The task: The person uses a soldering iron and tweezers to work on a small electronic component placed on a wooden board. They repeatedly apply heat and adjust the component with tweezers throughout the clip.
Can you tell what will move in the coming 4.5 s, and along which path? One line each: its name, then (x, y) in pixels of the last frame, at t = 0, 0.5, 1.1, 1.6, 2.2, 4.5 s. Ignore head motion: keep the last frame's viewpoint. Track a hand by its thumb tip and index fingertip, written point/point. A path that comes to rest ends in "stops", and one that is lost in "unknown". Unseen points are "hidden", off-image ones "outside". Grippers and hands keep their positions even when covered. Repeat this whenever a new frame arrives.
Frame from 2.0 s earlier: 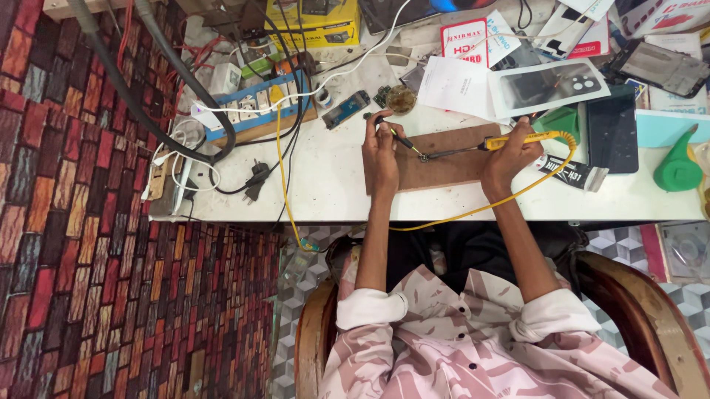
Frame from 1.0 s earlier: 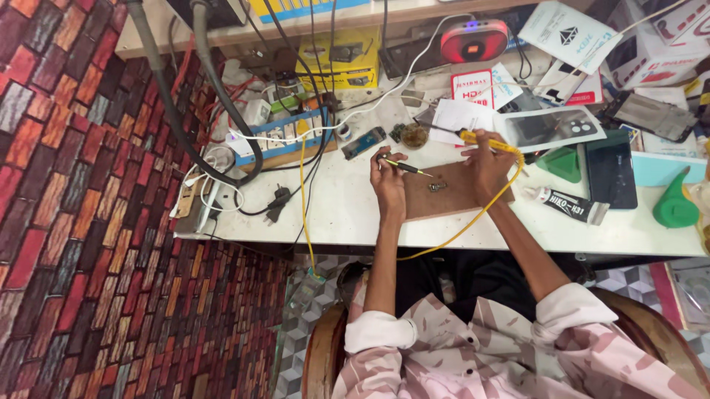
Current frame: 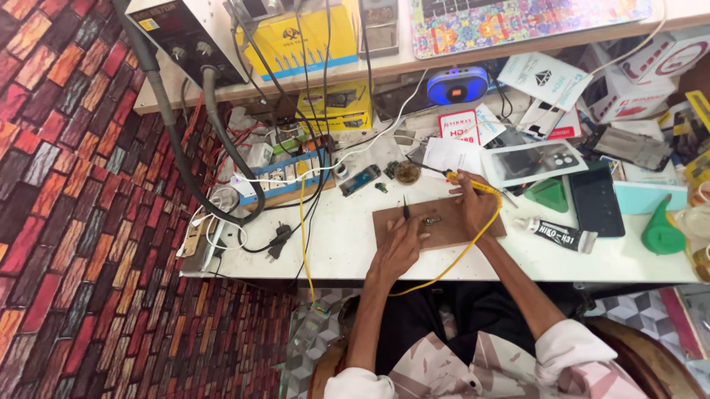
black and green precision screwdriver: (406, 213) (406, 209) (403, 210) (402, 212) (399, 226) (395, 235)
left hand: (424, 238)/(419, 217) (423, 230)/(423, 216) (418, 226)/(416, 215) (416, 221)/(410, 206) (409, 256)/(410, 237) outside
right hand: (462, 174)/(459, 171) (458, 177)/(456, 173) (460, 178)/(457, 176) (460, 177)/(457, 175) (451, 181)/(452, 175) (449, 182)/(454, 176)

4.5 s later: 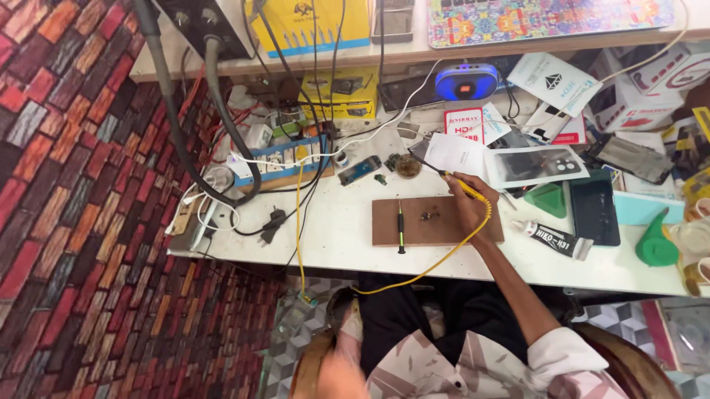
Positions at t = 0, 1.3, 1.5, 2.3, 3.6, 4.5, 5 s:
yellow soldering iron: (453, 180) (456, 179) (485, 182) (493, 208) (487, 207) (495, 208) (498, 209)
black and green precision screwdriver: (401, 225) (392, 230) (388, 212) (405, 188) (410, 196) stops
left hand: outside (390, 236)/(394, 228) (383, 209)/(387, 207) (399, 184)/(404, 187) (404, 183)/(412, 185) stops
right hand: (449, 179)/(454, 174) (456, 188)/(456, 177) (487, 196)/(493, 181) (515, 199)/(504, 208) (508, 195)/(498, 207) (520, 197)/(506, 208) (525, 197)/(509, 207)

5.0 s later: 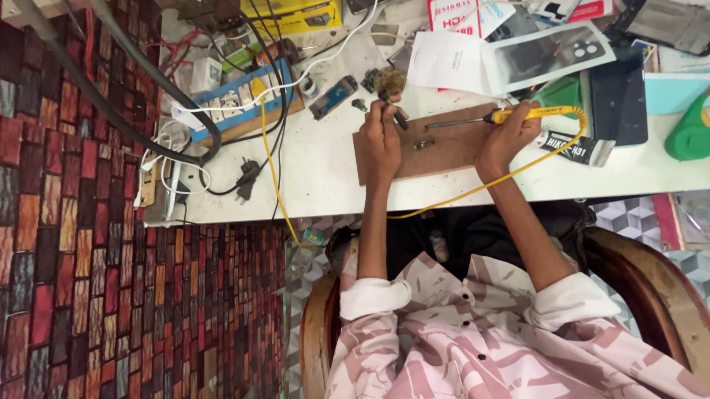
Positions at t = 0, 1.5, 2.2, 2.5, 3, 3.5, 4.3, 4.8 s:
yellow soldering iron: (500, 116) (490, 119) (485, 112) (475, 109) (445, 111) (504, 112) (490, 109) (488, 110)
black and green precision screwdriver: (397, 115) (405, 119) (412, 113) (414, 112) (408, 113) (409, 119) (394, 115) (395, 115)
left hand: (388, 105)/(397, 100) (398, 106)/(406, 106) (408, 109)/(415, 98) (410, 110)/(417, 96) (405, 112)/(411, 104) (403, 116)/(409, 109) (387, 111)/(395, 109) (389, 114)/(395, 112)
right hand: (533, 97)/(513, 111) (515, 98)/(505, 112) (508, 90)/(500, 107) (485, 82)/(485, 101) (427, 126)/(447, 118) (505, 98)/(509, 110) (522, 80)/(503, 95) (514, 86)/(498, 102)

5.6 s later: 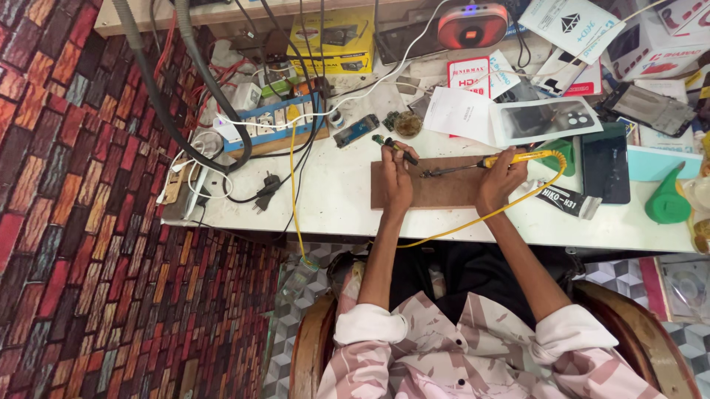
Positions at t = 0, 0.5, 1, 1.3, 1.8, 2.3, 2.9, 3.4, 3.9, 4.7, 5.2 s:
black and green precision screwdriver: (405, 154) (403, 156) (406, 157) (408, 157) (406, 157) (405, 157) (404, 156) (397, 156) (409, 161) (391, 159) (398, 159)
left hand: (400, 149)/(407, 150) (398, 151)/(406, 152) (401, 150)/(408, 155) (402, 151)/(411, 154) (401, 151)/(409, 153) (400, 153)/(407, 152) (397, 153)/(405, 151) (391, 153)/(399, 149) (401, 153)/(409, 154) (383, 153)/(391, 150) (390, 153)/(398, 150)

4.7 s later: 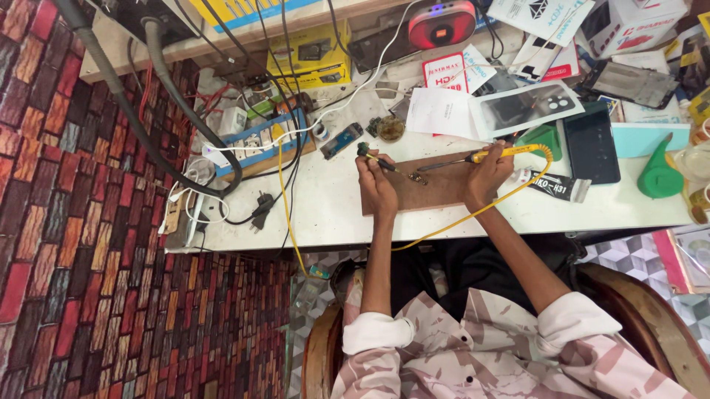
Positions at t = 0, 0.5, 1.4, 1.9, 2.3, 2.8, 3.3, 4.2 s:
yellow soldering iron: (479, 156) (477, 157) (477, 157) (480, 156) (479, 137) (446, 124) (435, 127) (475, 133)
left hand: (372, 159)/(381, 154) (380, 157)/(387, 154) (386, 157)/(395, 158) (387, 156)/(396, 156) (389, 157)/(396, 157) (387, 160)/(395, 156) (379, 159)/(386, 155) (380, 157)/(387, 158)
right hand: (504, 137)/(487, 148) (501, 139)/(485, 151) (500, 137)/(484, 149) (502, 133)/(488, 147) (499, 117)/(486, 131) (453, 120)/(451, 120) (437, 128)/(440, 122) (498, 120)/(482, 132)

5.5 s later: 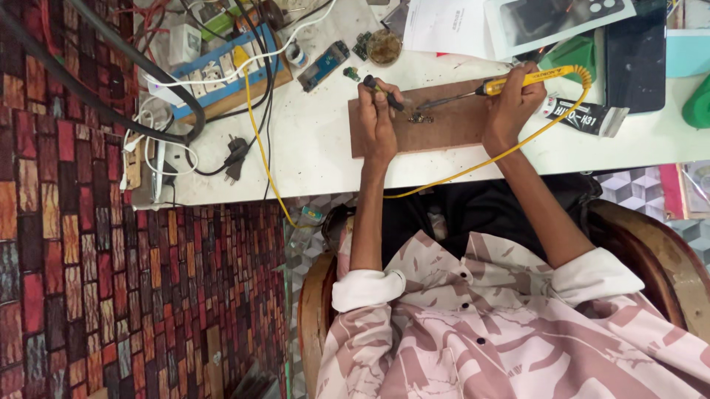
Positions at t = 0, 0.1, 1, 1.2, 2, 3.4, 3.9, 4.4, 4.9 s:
yellow soldering iron: (494, 86) (493, 88) (493, 89) (491, 88) (484, 92) (478, 97) (483, 96) stops
right hand: (520, 65)/(511, 84) (519, 66)/(511, 85) (519, 66)/(508, 85) (519, 65)/(508, 86) (508, 73)/(498, 91) (499, 77)/(491, 98) (507, 76)/(495, 97) stops

